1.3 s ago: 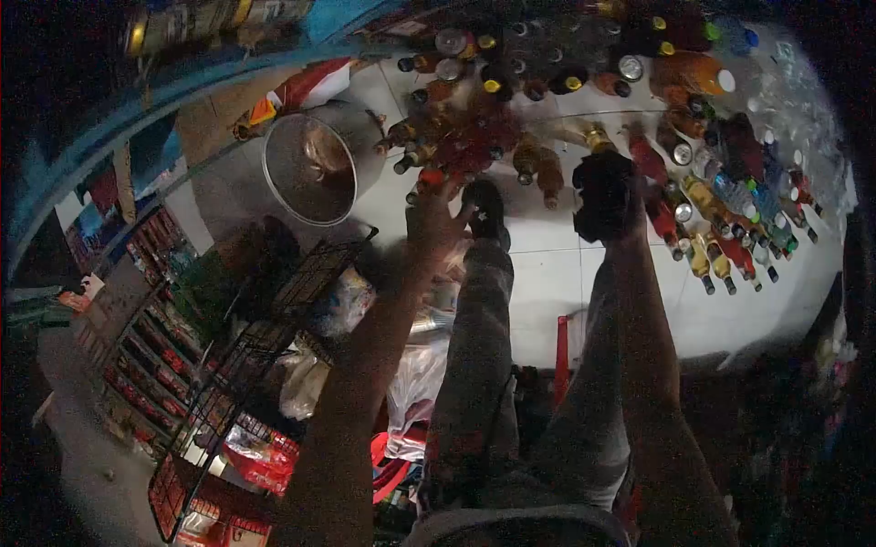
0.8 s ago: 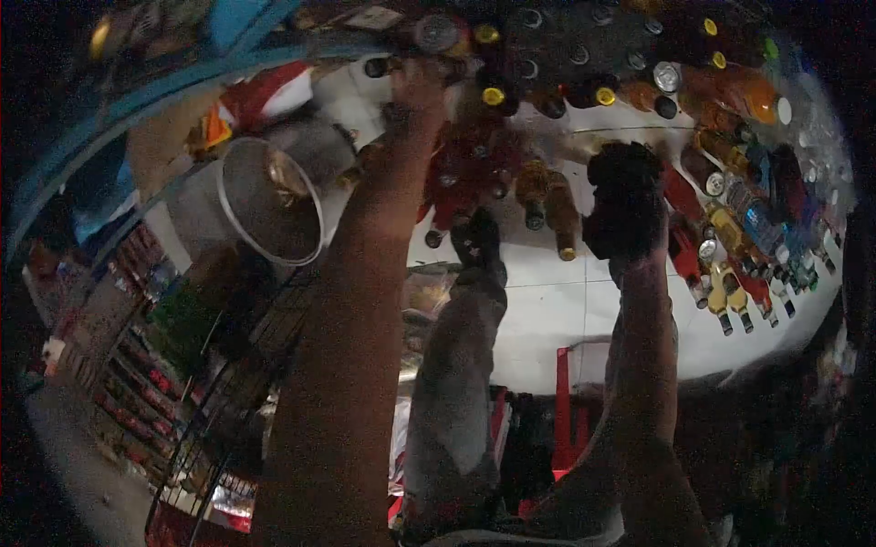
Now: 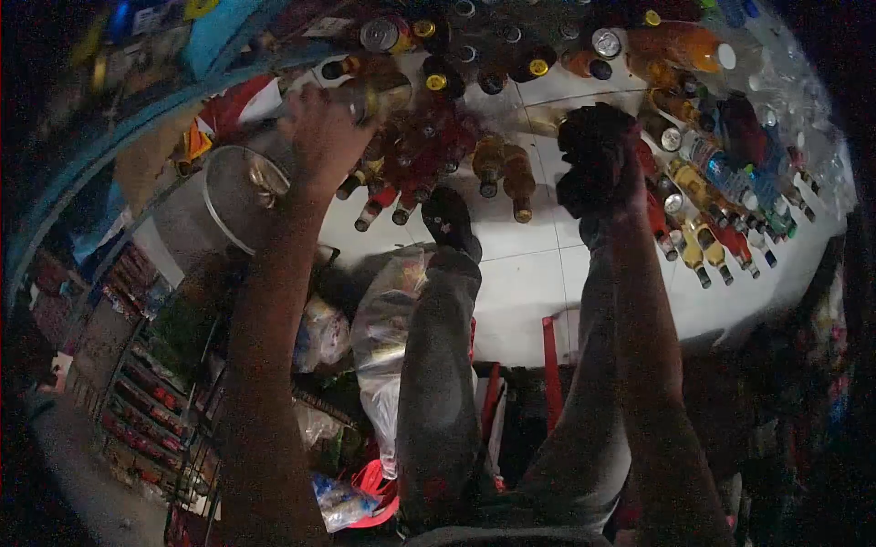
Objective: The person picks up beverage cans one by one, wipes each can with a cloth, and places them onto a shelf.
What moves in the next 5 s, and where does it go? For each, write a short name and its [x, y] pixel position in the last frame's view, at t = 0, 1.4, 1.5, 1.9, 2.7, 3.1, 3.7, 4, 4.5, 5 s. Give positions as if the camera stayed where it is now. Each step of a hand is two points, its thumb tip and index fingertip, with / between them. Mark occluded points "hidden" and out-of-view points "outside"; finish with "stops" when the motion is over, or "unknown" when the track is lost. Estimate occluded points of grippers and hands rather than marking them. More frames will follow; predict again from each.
gold beer can: [375, 96] [780, 326] [770, 333] [778, 390] hidden hidden hidden hidden hidden hidden
dark grey cloth with red patch: [594, 159] [764, 89] [764, 89] [764, 89] [764, 89] [764, 89] hidden hidden hidden hidden
maroon cloth: [746, 134] [754, 143] [730, 123] [752, 139] hidden hidden hidden hidden hidden hidden
left hand: [374, 124]/[341, 80] [727, 337]/[730, 286] [710, 346]/[716, 298] [723, 399]/[705, 345] unknown
right hand: [624, 133]/[596, 116] [747, 115]/[771, 108] [735, 125]/[758, 113] [783, 160]/[793, 156] unknown

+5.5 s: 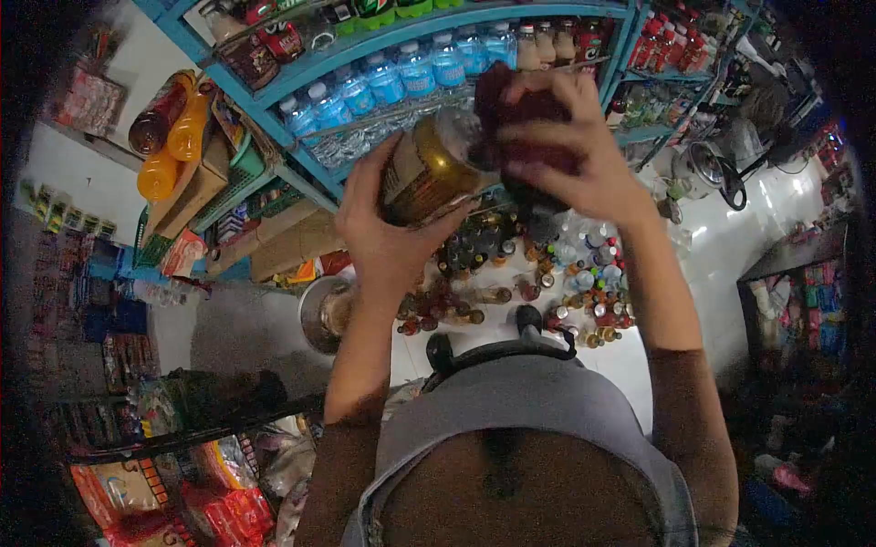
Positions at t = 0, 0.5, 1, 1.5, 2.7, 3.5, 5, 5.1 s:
gold beer can: [435, 168] [464, 194] [386, 147] [324, 97] [459, 194] [362, 169] [465, 202] [473, 213]
maroon cloth: [527, 130] [527, 131] [484, 98] [382, 154] [425, 126] [408, 131] [475, 138] [503, 148]
left hand: [466, 202]/[405, 142] [482, 224]/[431, 159] [364, 163]/[363, 131] [313, 140]/[348, 102] [474, 236]/[424, 149] [343, 168]/[375, 127] [507, 224]/[437, 150] [514, 243]/[450, 157]
right hand: [514, 167]/[502, 137] [506, 161]/[498, 129] [524, 37]/[477, 32] [378, 188]/[378, 84] [464, 135]/[433, 149] [398, 181]/[393, 95] [461, 161]/[484, 101] [491, 175]/[514, 110]

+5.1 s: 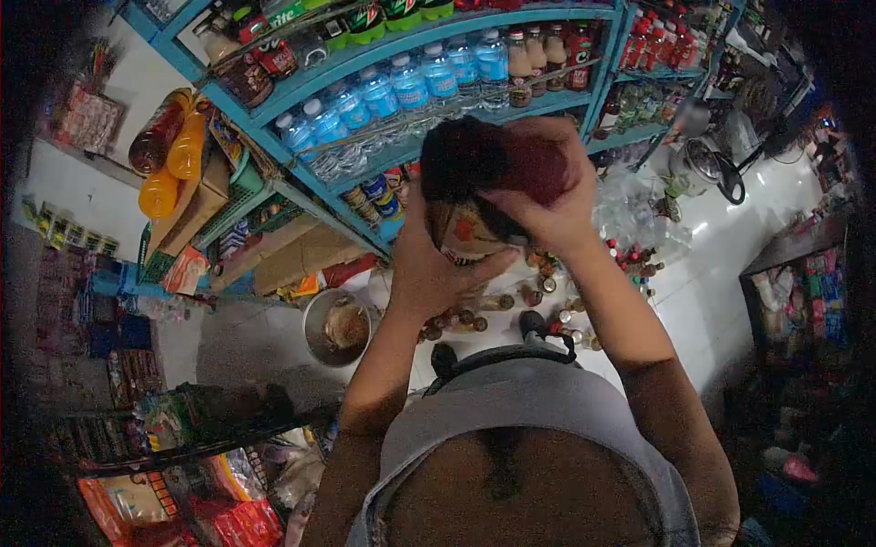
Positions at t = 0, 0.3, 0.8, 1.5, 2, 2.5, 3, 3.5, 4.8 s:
gold beer can: [465, 226] [472, 232] [466, 225] [473, 232] [473, 242] [466, 239] [457, 232] [432, 211] [494, 247]
maroon cloth: [490, 161] [485, 164] [498, 172] [528, 126] [519, 159] [520, 153] [529, 142] [550, 188] [492, 160]
left hand: [507, 253]/[441, 171] [512, 266]/[451, 176] [496, 246]/[432, 182] [493, 270]/[407, 195] [493, 269]/[420, 199] [496, 267]/[424, 198] [482, 264]/[400, 194] [484, 263]/[398, 182] [499, 242]/[480, 198]
right hand: [479, 189]/[498, 123] [478, 194]/[486, 115] [484, 159]/[500, 121] [580, 122]/[547, 94] [507, 227]/[499, 191] [503, 216]/[497, 184] [519, 211]/[514, 176] [563, 188]/[530, 146] [507, 180]/[485, 170]

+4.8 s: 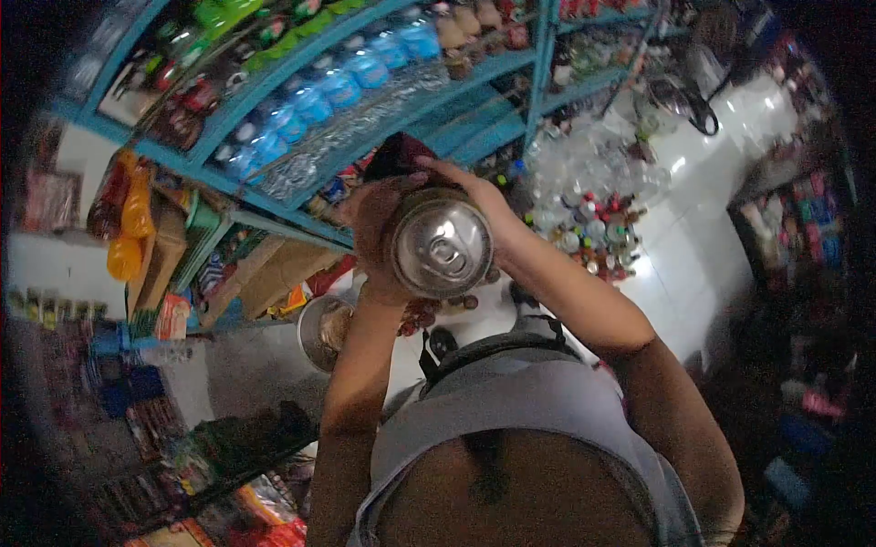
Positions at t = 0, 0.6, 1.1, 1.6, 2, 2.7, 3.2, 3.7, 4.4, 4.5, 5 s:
gold beer can: [438, 243] [513, 230] [511, 254] [485, 267] [470, 251] [370, 169] [352, 207] [330, 261] [334, 220] [319, 210] [328, 177]
dark grey cloth with red patch: [517, 200] [517, 200] [517, 200] [514, 197] [523, 170] [398, 157] [319, 161] [286, 179] [317, 115] [314, 102] [378, 110]
maroon cloth: [400, 159] [564, 236] [563, 200] [559, 195] [559, 195] hidden hidden hidden hidden hidden hidden
left hand: [442, 237]/[413, 194] [530, 238]/[501, 221] [524, 259]/[498, 246] [485, 259]/[473, 270] [448, 244]/[459, 241] [356, 177]/[382, 155] [297, 179]/[325, 138] [246, 230]/[272, 182] [279, 230]/[308, 176] [298, 235]/[272, 176] [395, 189]/[290, 158]
right hand: [435, 170]/[412, 162] [553, 234]/[555, 236] [544, 210]/[561, 199] [521, 199]/[528, 197] [539, 175]/[536, 170] [386, 185]/[387, 106] [348, 212]/[292, 155] [279, 219]/[272, 95] [337, 156]/[344, 122] [364, 133]/[340, 124] [400, 137]/[385, 120]

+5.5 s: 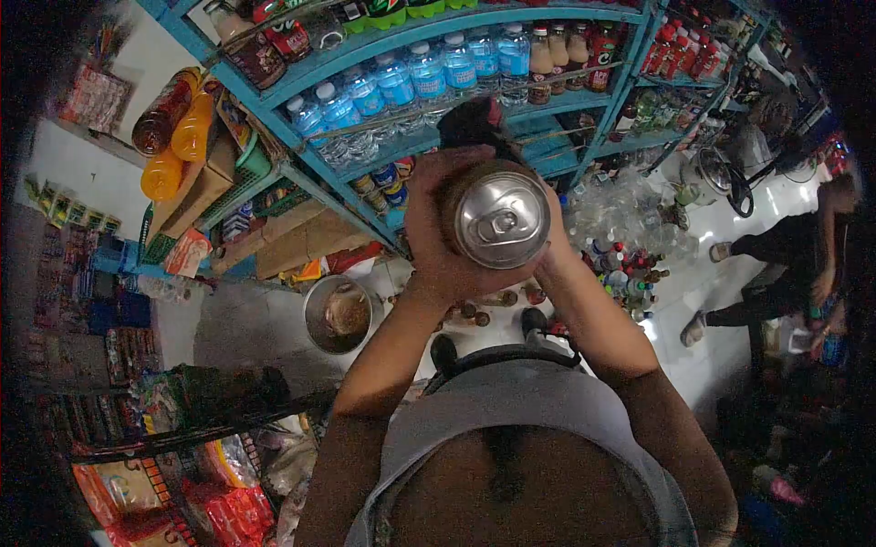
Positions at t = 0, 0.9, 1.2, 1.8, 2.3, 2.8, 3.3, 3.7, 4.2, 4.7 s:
gold beer can: [495, 216] [493, 246] [501, 256] [491, 254] [534, 224] [580, 190] [560, 171] [568, 196] [580, 220] [552, 225]
dark grey cloth with red patch: [475, 129] [486, 168] [560, 162] [531, 208] [556, 164] [606, 138] [595, 131] [573, 125] [632, 146] [583, 167]
left hand: [540, 252]/[465, 154] [526, 288]/[476, 191] [531, 291]/[480, 203] [537, 278]/[482, 194] [572, 257]/[531, 166] [607, 217]/[570, 144] [581, 196]/[540, 140] [589, 225]/[551, 162] [593, 243]/[550, 172] [579, 251]/[534, 182]
right hand: [514, 167]/[489, 155] [503, 191]/[496, 170] [572, 167]/[554, 122] [553, 270]/[537, 248] [576, 216]/[563, 194] [624, 183]/[614, 163] [606, 169]/[597, 151] [579, 164]/[570, 145] [649, 130]/[638, 117] [594, 219]/[586, 195]

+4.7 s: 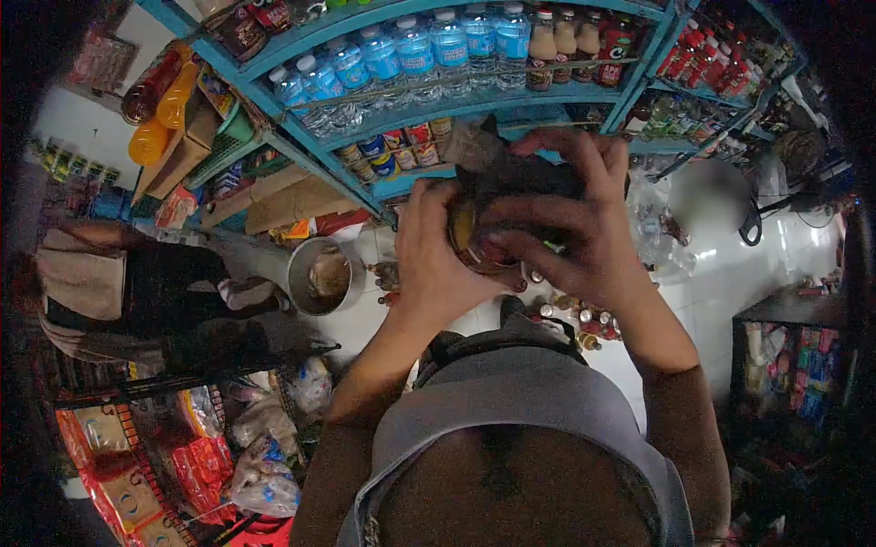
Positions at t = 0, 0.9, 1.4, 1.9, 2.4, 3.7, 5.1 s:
gold beer can: [479, 235] [479, 238] [464, 229] [475, 243] [434, 246] [430, 220] [483, 261]
dark grey cloth with red patch: [511, 178] [487, 186] [516, 197] [496, 185] [535, 162] [500, 145] [416, 160]
left hand: [512, 267]/[461, 186] [506, 270]/[448, 192] [488, 260]/[435, 193] [502, 273]/[449, 202] [486, 276]/[399, 198] [480, 244]/[394, 173] [512, 299]/[480, 201]
right hand: [516, 241]/[506, 212] [493, 232]/[484, 203] [518, 223]/[508, 198] [489, 234]/[475, 207] [576, 108]/[544, 95] [504, 235]/[493, 202] [458, 169]/[428, 187]

